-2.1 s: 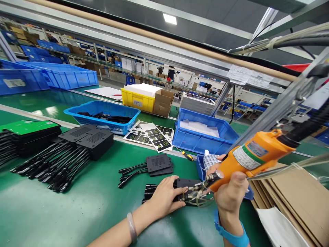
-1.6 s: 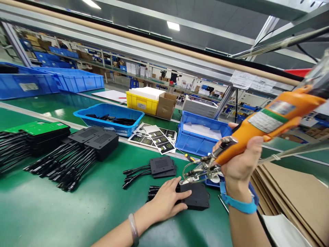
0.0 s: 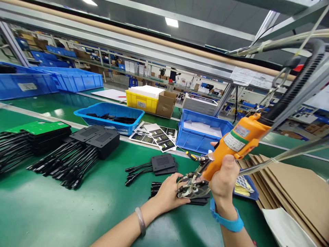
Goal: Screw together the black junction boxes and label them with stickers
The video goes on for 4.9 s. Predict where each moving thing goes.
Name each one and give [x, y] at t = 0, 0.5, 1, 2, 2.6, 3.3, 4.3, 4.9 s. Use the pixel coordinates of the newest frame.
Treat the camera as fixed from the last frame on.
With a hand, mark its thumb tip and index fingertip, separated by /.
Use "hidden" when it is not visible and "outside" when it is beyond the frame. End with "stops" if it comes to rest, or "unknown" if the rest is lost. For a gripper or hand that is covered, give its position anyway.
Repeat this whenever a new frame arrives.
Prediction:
orange electric screwdriver: [231, 148] [244, 157] [264, 150] [278, 137] [243, 145] [259, 130] [263, 139] [246, 147]
black junction box with cables: [191, 188] [191, 188] [169, 160] [165, 160] stops
left hand: [189, 204]/[190, 186] [182, 195]/[186, 177] [168, 172]/[171, 162] [182, 207]/[190, 187] [183, 207]/[190, 188] [185, 209]/[191, 188] stops
right hand: [228, 153]/[211, 146] [248, 165]/[222, 149] [268, 155]/[241, 144] [283, 146]/[250, 132] [240, 151]/[224, 146] [264, 138]/[234, 129] [263, 152]/[235, 139] [246, 155]/[224, 147]

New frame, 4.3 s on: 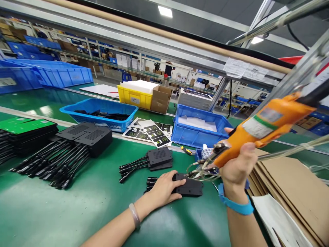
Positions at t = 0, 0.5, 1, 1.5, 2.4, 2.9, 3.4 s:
orange electric screwdriver: [253, 131] [237, 139] [230, 153] [241, 121] [222, 137] [227, 142] [221, 155]
left hand: [179, 199]/[185, 181] [180, 199]/[185, 182] [181, 201]/[185, 182] [181, 201]/[188, 181] [184, 198]/[188, 182] [186, 201]/[185, 177] unknown
right hand: [253, 143]/[227, 131] [237, 147]/[217, 140] [203, 159]/[206, 158] [243, 130]/[218, 123] [219, 143]/[203, 138] [224, 150]/[209, 141] [214, 166]/[201, 154]

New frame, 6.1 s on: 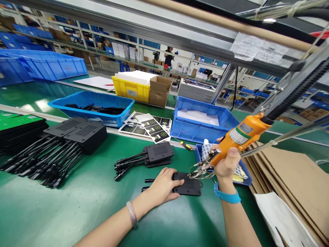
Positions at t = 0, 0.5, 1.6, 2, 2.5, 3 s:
orange electric screwdriver: [235, 139] [273, 122] [259, 133] [248, 140] [233, 153] [262, 122]
left hand: [178, 198]/[183, 182] [180, 198]/[185, 181] [181, 197]/[185, 179] [181, 197]/[184, 179] [182, 197]/[184, 180] [185, 203]/[191, 185]
right hand: [235, 147]/[218, 143] [271, 140]/[240, 126] [255, 148]/[230, 135] [249, 153]/[224, 142] [228, 165]/[210, 156] [266, 140]/[234, 123]

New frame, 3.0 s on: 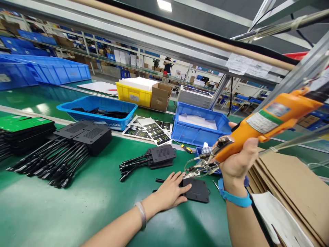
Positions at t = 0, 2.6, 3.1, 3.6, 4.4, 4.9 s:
orange electric screwdriver: [256, 126] hidden hidden [216, 114] stops
black junction box with cables: [162, 157] hidden hidden [166, 171] [177, 187] [181, 204]
black junction box with cables: [162, 152] hidden hidden [166, 164] [176, 182] [182, 198]
black junction box with cables: [195, 190] hidden hidden [196, 176] [199, 198] [201, 208]
black junction box with cables: [161, 161] hidden hidden [166, 177] [178, 193] [181, 213]
black junction box with cables: [162, 165] hidden hidden [166, 183] [165, 201] [172, 220]

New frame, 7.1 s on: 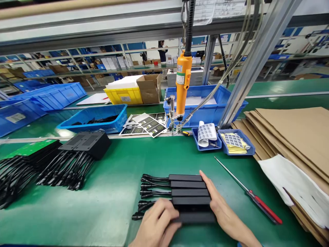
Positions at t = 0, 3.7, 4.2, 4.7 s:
black junction box with cables: [190, 193] [191, 182] [194, 173] [198, 176]
black junction box with cables: [186, 178] [176, 194] [180, 185] [184, 182]
black junction box with cables: [191, 201] [208, 194] [206, 184] [207, 183]
black junction box with cables: [193, 216] [221, 194] [216, 185] [214, 185]
left hand: [174, 214]/[176, 207] [178, 194]/[194, 179] [177, 177]/[218, 193] [178, 171]/[212, 188]

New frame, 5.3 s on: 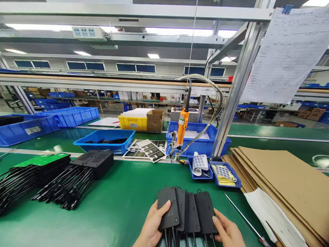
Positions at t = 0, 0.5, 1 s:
black junction box with cables: [184, 211] [171, 210] [171, 210]
black junction box with cables: [177, 209] [153, 205] [146, 208]
black junction box with cables: [168, 207] [140, 197] [124, 200]
left hand: [172, 200]/[170, 198] [145, 192]/[144, 192] [128, 190]/[128, 181]
right hand: [214, 214]/[208, 209] [188, 228]/[184, 212] [187, 226]/[187, 205]

